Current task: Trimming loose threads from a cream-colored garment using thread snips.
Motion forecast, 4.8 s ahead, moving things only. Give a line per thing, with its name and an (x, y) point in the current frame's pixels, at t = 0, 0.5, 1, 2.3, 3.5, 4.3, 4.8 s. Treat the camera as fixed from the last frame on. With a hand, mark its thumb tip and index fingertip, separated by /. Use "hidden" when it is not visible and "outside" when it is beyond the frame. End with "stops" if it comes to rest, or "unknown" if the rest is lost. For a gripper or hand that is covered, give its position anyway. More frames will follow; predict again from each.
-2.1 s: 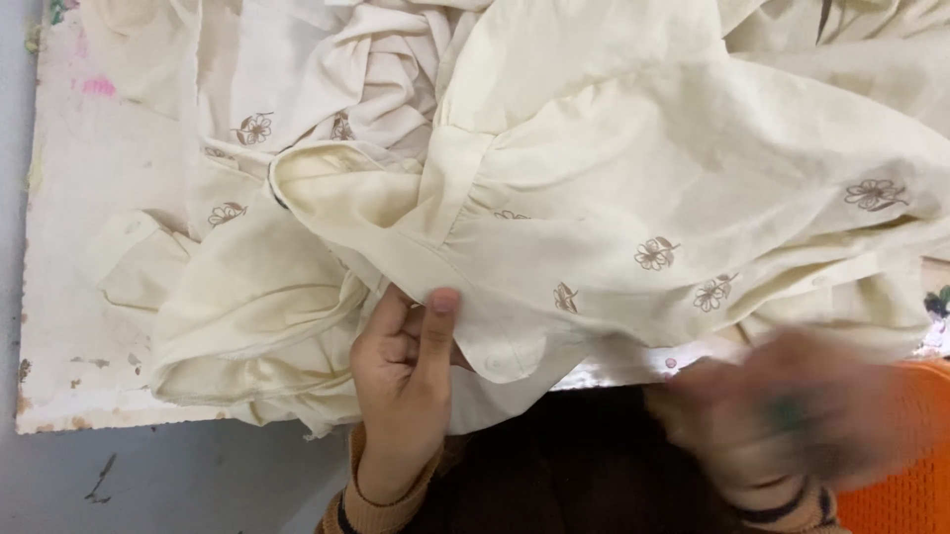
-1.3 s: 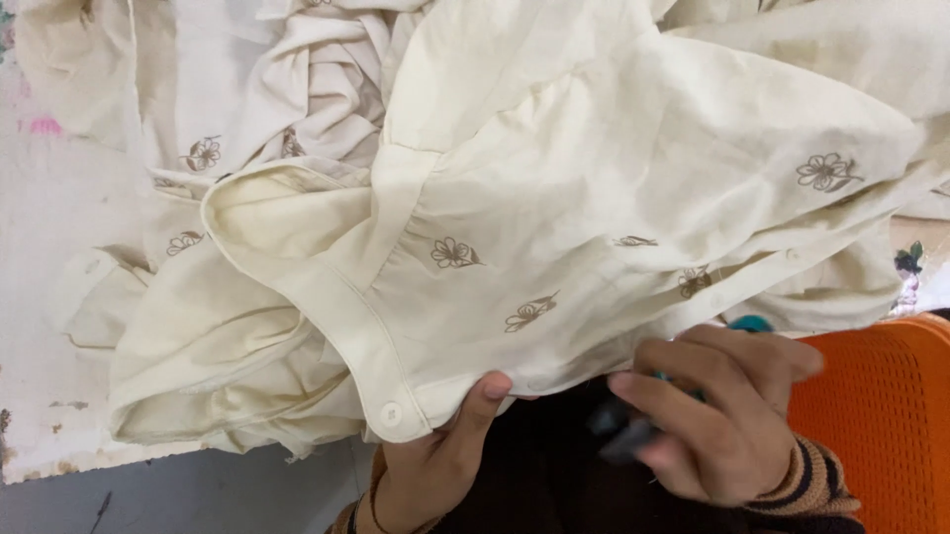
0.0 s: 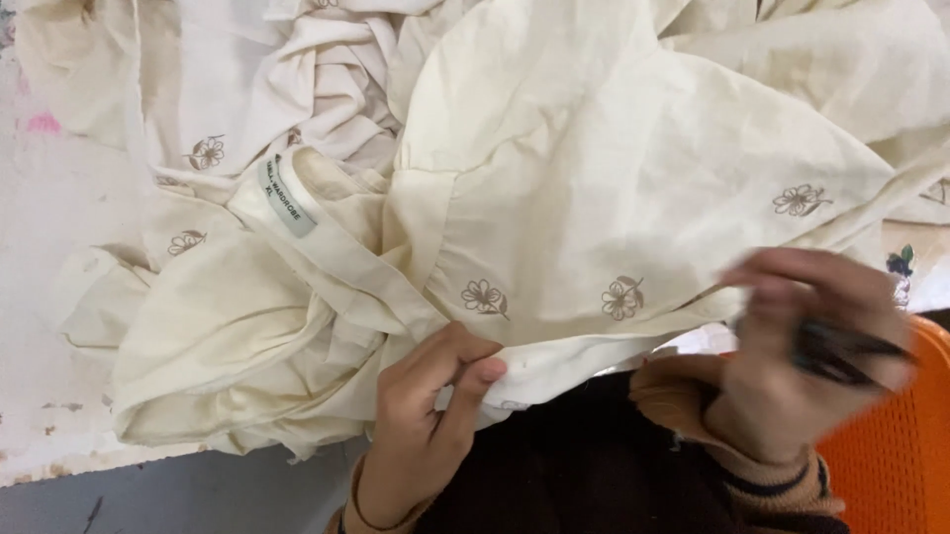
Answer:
cream floral embroidered blouse: (579, 223) (584, 224) (594, 237) (583, 231) (576, 280) (584, 272) (592, 266)
teal-handled thread snips: (834, 353) (687, 386) (704, 455) (687, 383) (668, 435) (715, 447) (719, 441)
left hand: (499, 366)/(505, 379) (439, 330)/(458, 310) (530, 409)/(546, 423) (476, 365)/(449, 315) (515, 476)/(498, 489) (516, 443)/(502, 479) (531, 444)/(517, 479)
right hand: (762, 295)/(765, 288) (623, 368)/(607, 370) (643, 475)/(620, 453) (670, 347)/(656, 326) (635, 451)/(610, 431) (675, 433)/(648, 441) (686, 423)/(656, 421)

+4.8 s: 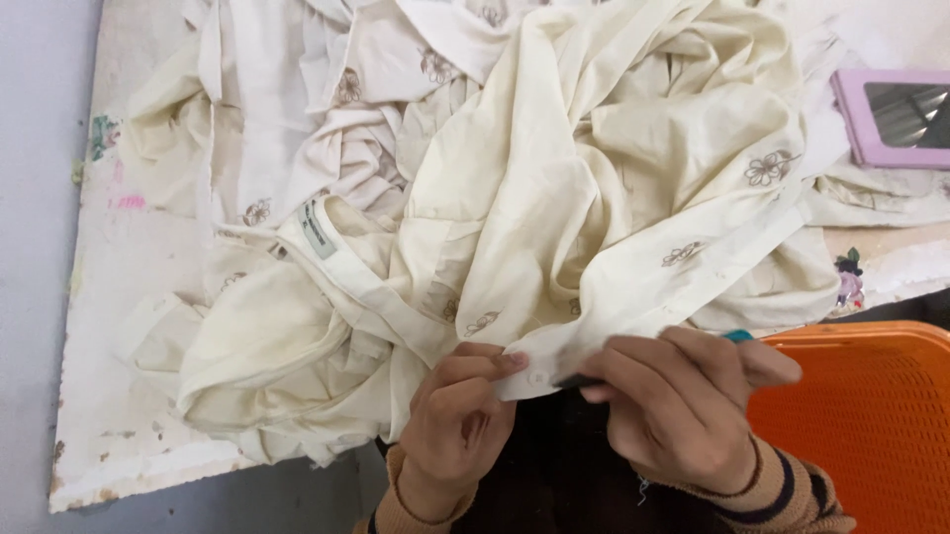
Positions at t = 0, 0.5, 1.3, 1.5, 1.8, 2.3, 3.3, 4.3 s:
cream floral embroidered blouse: (534, 237) (521, 224) (498, 225) (488, 226) (488, 232) (497, 243) (500, 242) (495, 230)
teal-handled thread snips: (646, 363) (615, 346) (574, 347) (563, 347) (546, 348) (568, 317) (585, 311) (604, 392)
left hand: (503, 381)/(490, 401) (488, 353)/(485, 381) (403, 341)/(398, 318) (429, 336)/(414, 317) (460, 360)/(442, 335) (425, 372)/(414, 360) (469, 361)/(470, 387) (469, 348)/(490, 314)
right hand: (620, 353)/(598, 354) (600, 336)/(569, 336) unknown

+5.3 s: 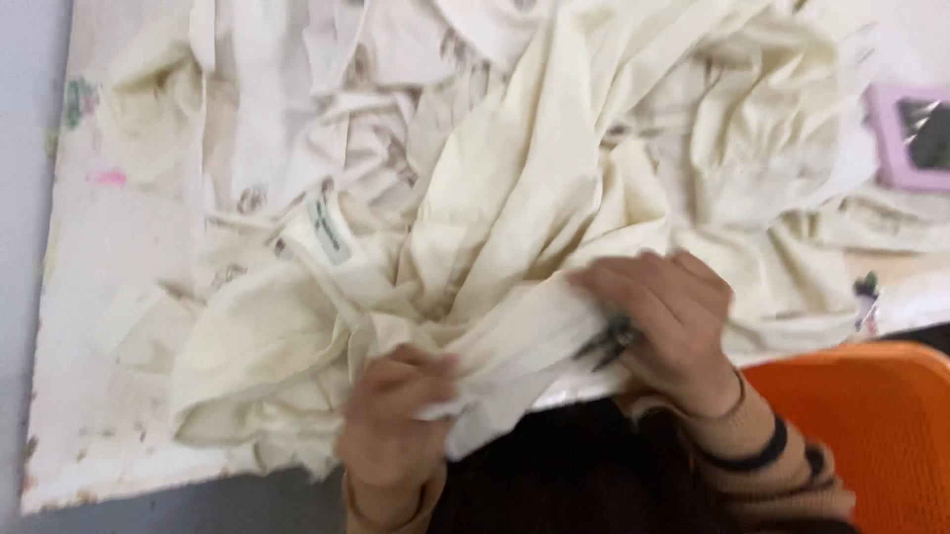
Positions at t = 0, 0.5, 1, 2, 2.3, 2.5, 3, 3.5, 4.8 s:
cream floral embroidered blouse: (512, 252) (517, 262) (507, 261) (511, 257) (506, 264) (510, 265) (525, 251) (510, 258) (480, 309)
teal-handled thread snips: (613, 338) (634, 403) (629, 453) (623, 429) (694, 323) (729, 326) (684, 373) (648, 352) outside
left hand: (436, 396)/(447, 369) (485, 395)/(465, 395) (509, 411)/(475, 444) (495, 389)/(479, 421) (440, 365)/(459, 348) (418, 360)/(430, 374) (526, 380)/(497, 300) (581, 426)/(513, 426) (442, 462)/(468, 439)
right hand: (625, 306)/(584, 297) (560, 410)/(589, 339) (567, 393)/(540, 385) (552, 447)/(588, 388) (663, 320)/(631, 298) (644, 352)/(627, 311) (585, 367)/(588, 342) (661, 376)/(613, 321) outside/(569, 480)

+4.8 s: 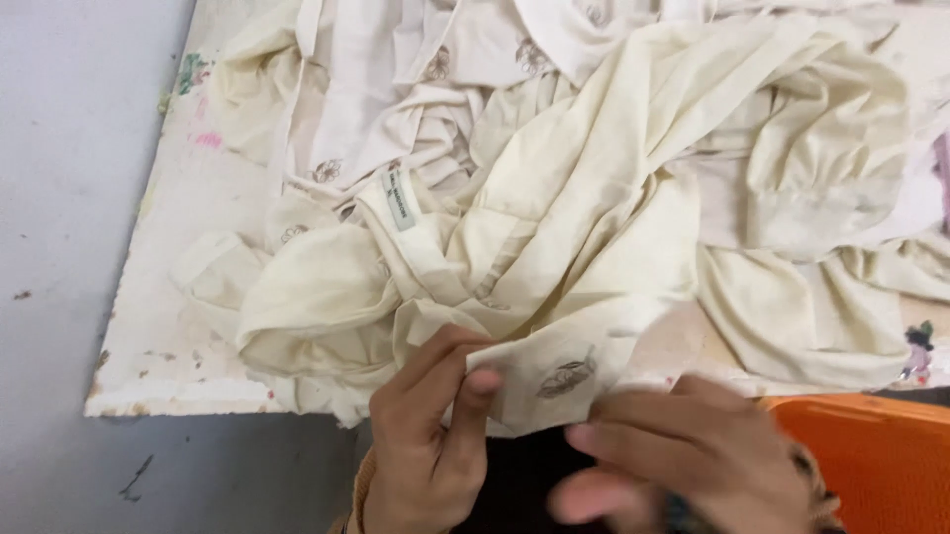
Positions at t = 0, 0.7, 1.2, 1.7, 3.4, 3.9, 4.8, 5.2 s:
cream floral embroidered blouse: (534, 252) (520, 224) (542, 200) (548, 208) (553, 254) (571, 245) (530, 255) (536, 248)
teal-handled thread snips: (677, 512) (810, 302) (653, 322) (702, 341) (739, 248) (734, 317) (620, 298) (592, 311)
left hand: (487, 372)/(506, 372) (469, 302)/(480, 343) (541, 263)/(549, 293) (493, 246)/(491, 287) (159, 318)/(177, 302) (528, 313)/(527, 318) (493, 347)/(483, 344) (487, 352)/(507, 365)
right hand: (558, 464)/(596, 415) (811, 241)/(828, 266) (593, 308)/(584, 316) (647, 315)/(632, 334) (671, 273)/(660, 255) (628, 335)/(665, 265) (553, 285)/(557, 308) (591, 319)/(589, 301)

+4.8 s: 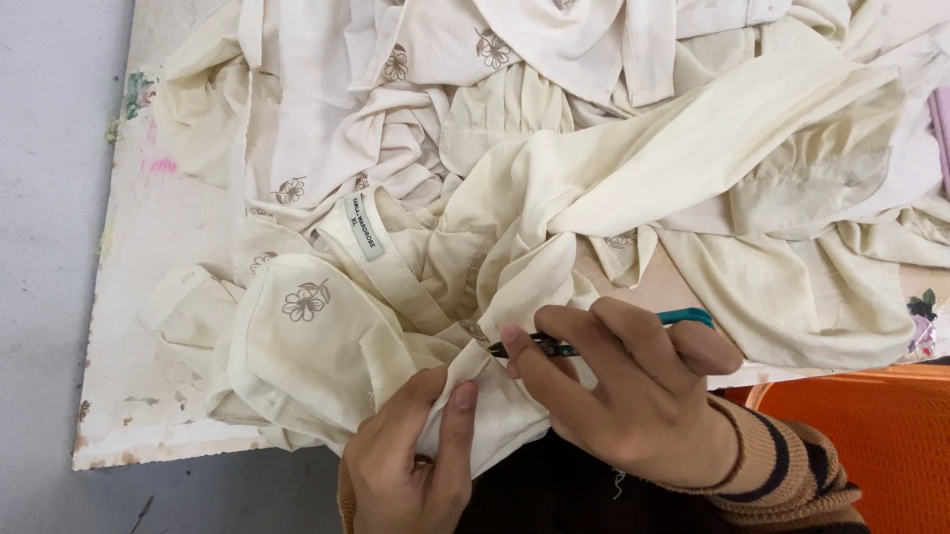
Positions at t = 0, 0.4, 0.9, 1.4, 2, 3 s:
cream floral embroidered blouse: (497, 282) (502, 277) (502, 282) (509, 279) (505, 280) (513, 292)
teal-handled thread snips: (594, 337) (568, 346) (616, 352) (722, 478) (646, 398) (666, 344)
left hand: (466, 390)/(457, 384) (458, 402)/(484, 406) (474, 393)/(489, 421) (496, 385)/(492, 421) (505, 392)/(499, 374) (551, 376)/(561, 316)
right hand: (520, 329)/(527, 352) (567, 353)/(562, 337) (603, 435)/(597, 334) (631, 464)/(626, 429) (586, 401)/(562, 395) (608, 323)/(579, 323)

